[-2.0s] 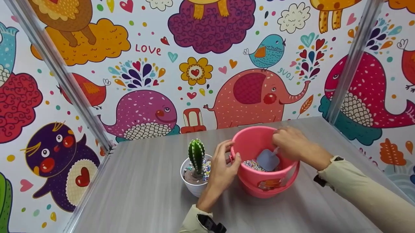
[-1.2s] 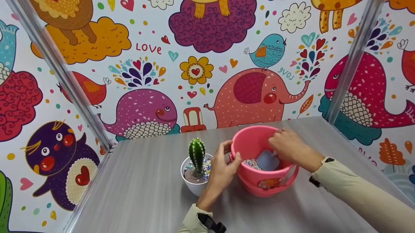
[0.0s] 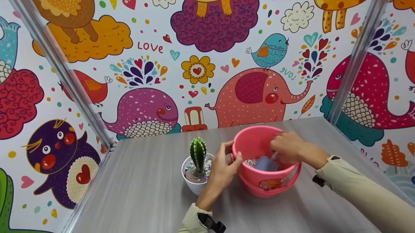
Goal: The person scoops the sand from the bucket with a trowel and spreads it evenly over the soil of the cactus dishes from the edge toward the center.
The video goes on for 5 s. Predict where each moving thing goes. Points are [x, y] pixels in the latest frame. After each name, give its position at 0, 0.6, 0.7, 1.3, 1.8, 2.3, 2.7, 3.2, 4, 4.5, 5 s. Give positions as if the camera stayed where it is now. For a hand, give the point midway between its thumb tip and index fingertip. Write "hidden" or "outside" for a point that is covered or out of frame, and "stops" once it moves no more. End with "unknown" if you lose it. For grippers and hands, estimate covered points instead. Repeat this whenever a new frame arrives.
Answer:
light blue plastic trowel: [267, 163] [262, 163] [261, 163] [257, 161] [260, 160] [262, 156] [262, 153] [262, 151] [258, 147] [252, 146] [244, 148]
left hand: [238, 150] [238, 150] [238, 150] [238, 150] [238, 150] [238, 150] [238, 150] [237, 150] [236, 144] [205, 136] [188, 145]
right hand: [272, 161] [270, 162] [270, 162] [268, 162] [269, 160] [273, 157] [275, 154] [276, 154] [273, 150] [268, 150] [260, 152]

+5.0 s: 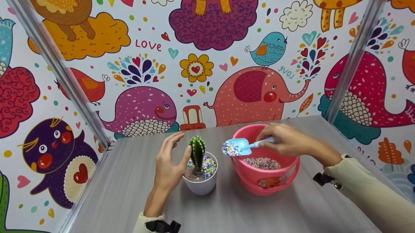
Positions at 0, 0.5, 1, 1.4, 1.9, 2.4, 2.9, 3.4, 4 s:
light blue plastic trowel: [243, 147] [236, 149] [231, 150] [229, 151] [226, 151] stops
left hand: [187, 144] [189, 158] [193, 168] stops
right hand: [259, 150] [252, 151] [247, 152] [244, 152] [241, 152] [239, 152] stops

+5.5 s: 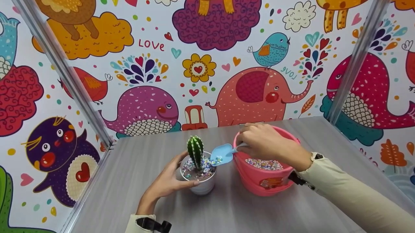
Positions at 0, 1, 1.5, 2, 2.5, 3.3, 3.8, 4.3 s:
light blue plastic trowel: [226, 153] [224, 155] [224, 155] [224, 152] [223, 148] [230, 135] [257, 132] [269, 142]
left hand: [193, 169] [201, 168] [201, 170] [201, 168] [199, 167] [188, 150] [208, 154] [234, 155]
right hand: [237, 153] [235, 153] [235, 153] [234, 150] [234, 146] [244, 136] [272, 135] [282, 145]

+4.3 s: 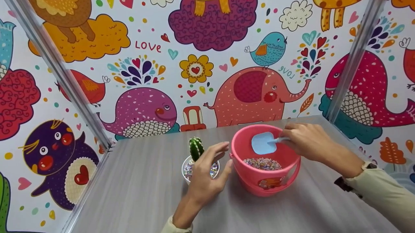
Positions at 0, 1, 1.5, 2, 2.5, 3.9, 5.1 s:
light blue plastic trowel: [267, 142] [272, 158] [273, 159] [270, 162] [267, 164] [260, 157] [262, 151]
left hand: [231, 155] [238, 149] stops
right hand: [280, 145] [277, 155] [275, 156] [276, 161] [276, 165] [273, 158] [277, 153]

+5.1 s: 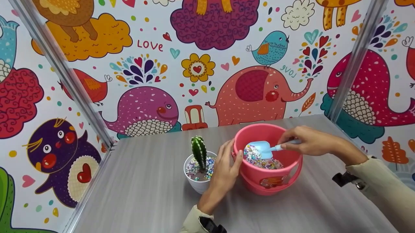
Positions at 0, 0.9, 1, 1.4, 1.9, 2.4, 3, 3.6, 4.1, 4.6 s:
light blue plastic trowel: [263, 150] [258, 144] [257, 144] [249, 147] [241, 151] [234, 153] [229, 154] [227, 152] stops
left hand: [239, 148] [238, 148] [236, 149] [216, 150] [193, 147] [186, 148] [197, 167] [199, 168] stops
right hand: [279, 152] [275, 148] [274, 148] [266, 150] [258, 153] [250, 155] [245, 156] [242, 154] [241, 154] [238, 154]

